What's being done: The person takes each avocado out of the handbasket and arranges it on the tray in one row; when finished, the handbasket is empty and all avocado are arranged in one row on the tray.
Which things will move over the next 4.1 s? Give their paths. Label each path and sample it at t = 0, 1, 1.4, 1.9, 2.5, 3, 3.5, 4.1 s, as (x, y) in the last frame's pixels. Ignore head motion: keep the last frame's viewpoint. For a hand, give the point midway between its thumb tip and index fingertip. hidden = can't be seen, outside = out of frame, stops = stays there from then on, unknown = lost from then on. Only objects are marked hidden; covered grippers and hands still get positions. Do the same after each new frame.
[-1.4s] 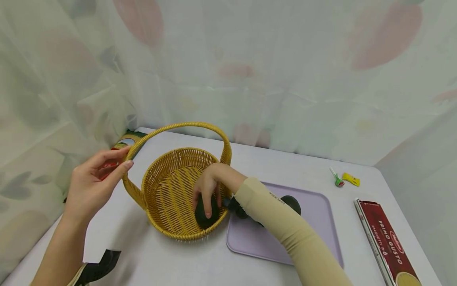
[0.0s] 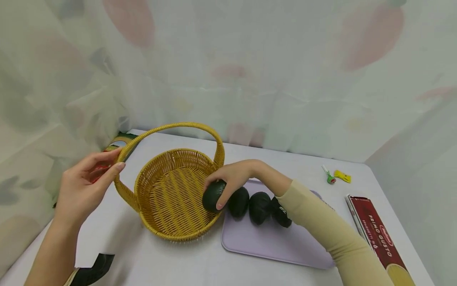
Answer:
dark green avocado: (215, 196) (263, 192) (278, 190) (295, 190) (308, 201) (308, 210) (305, 214) (304, 213)
right hand: (205, 202) (253, 193) (268, 188) (287, 185) (306, 193) (309, 202) (304, 208) (304, 206)

